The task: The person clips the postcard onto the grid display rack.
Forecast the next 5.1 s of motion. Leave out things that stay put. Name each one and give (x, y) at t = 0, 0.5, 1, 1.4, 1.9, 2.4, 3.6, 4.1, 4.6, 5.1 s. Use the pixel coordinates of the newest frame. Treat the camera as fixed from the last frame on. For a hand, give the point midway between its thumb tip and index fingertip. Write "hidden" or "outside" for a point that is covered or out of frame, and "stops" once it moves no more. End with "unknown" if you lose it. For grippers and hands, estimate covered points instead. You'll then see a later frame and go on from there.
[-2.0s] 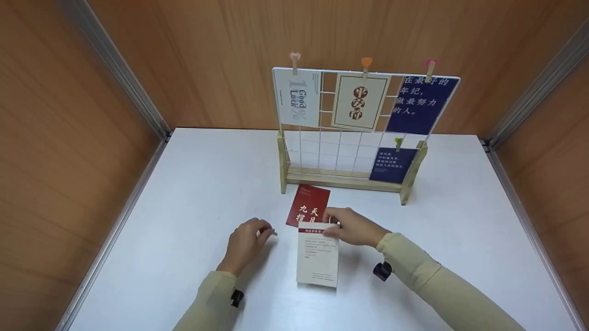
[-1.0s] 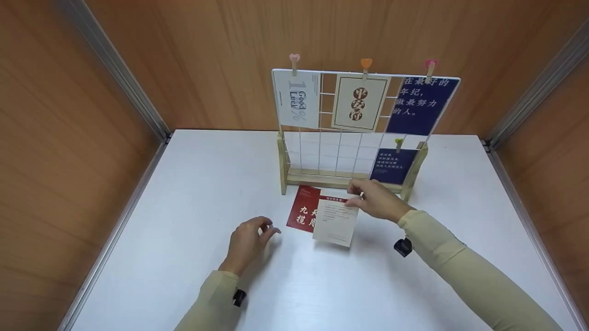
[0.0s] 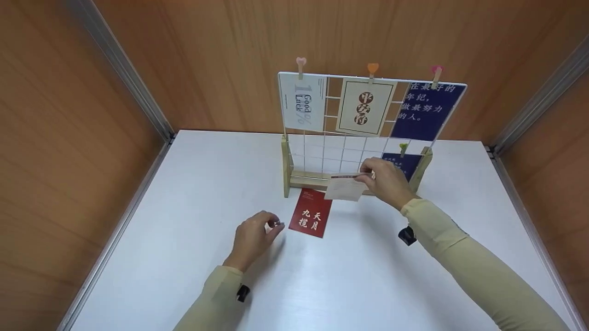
white postcard with red stripe: (346, 188) (348, 173) (347, 168) (347, 164) (353, 161) (351, 159) (351, 165) stops
gray heart clothespin: (278, 223) (279, 225) (279, 225) (282, 222) (293, 215) (304, 205) (331, 170) hidden hidden hidden
left hand: (277, 224) (278, 225) (279, 226) (283, 223) (293, 217) (304, 208) (332, 170) (342, 157) (349, 149) (352, 145)
right hand: (354, 178) (357, 167) (357, 161) (356, 158) (361, 153) stops

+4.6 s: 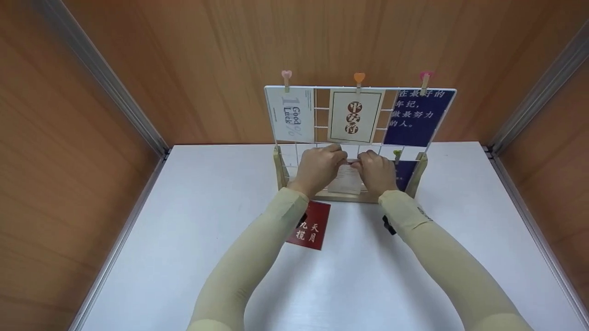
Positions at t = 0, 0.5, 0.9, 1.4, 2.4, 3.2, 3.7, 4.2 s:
left hand: (342, 159) (345, 155) (347, 155) (348, 155) (345, 154) (343, 158) (330, 168) (315, 178)
right hand: (352, 163) (352, 161) (352, 163) (352, 163) (352, 163) (355, 160) (349, 173) (333, 189)

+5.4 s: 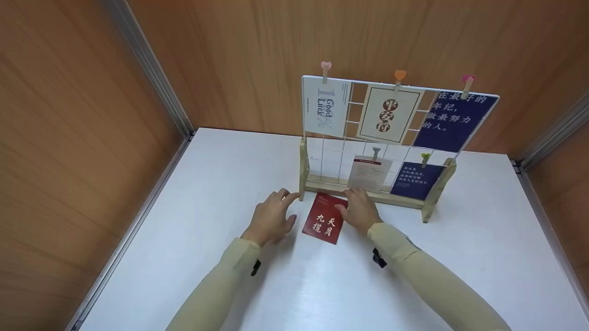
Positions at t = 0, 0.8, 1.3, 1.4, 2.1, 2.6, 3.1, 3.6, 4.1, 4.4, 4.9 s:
red postcard with white characters: (325, 218) (325, 218) (322, 221) (322, 220) (320, 220) (320, 220) (320, 220) (319, 216) (319, 205) (319, 197) (321, 180)
left hand: (295, 205) (283, 218) (282, 224) (282, 224) (282, 236) (282, 237) (282, 235) (284, 231) stops
right hand: (335, 200) (331, 210) (329, 211) (328, 210) (327, 204) (326, 202) (326, 203) (325, 201) (327, 192) (328, 186) (332, 173)

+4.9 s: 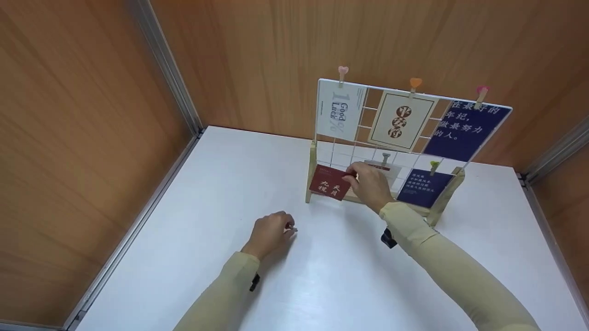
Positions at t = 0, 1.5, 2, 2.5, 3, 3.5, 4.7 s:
red postcard with white characters: (330, 182) (333, 167) stops
small wooden clothespin: (292, 229) (285, 228) (283, 223) (291, 199) (314, 169) hidden hidden
left hand: (290, 229) (286, 231) (284, 222) (292, 199) (313, 167) (329, 150) (335, 148)
right hand: (341, 176) (343, 157) stops

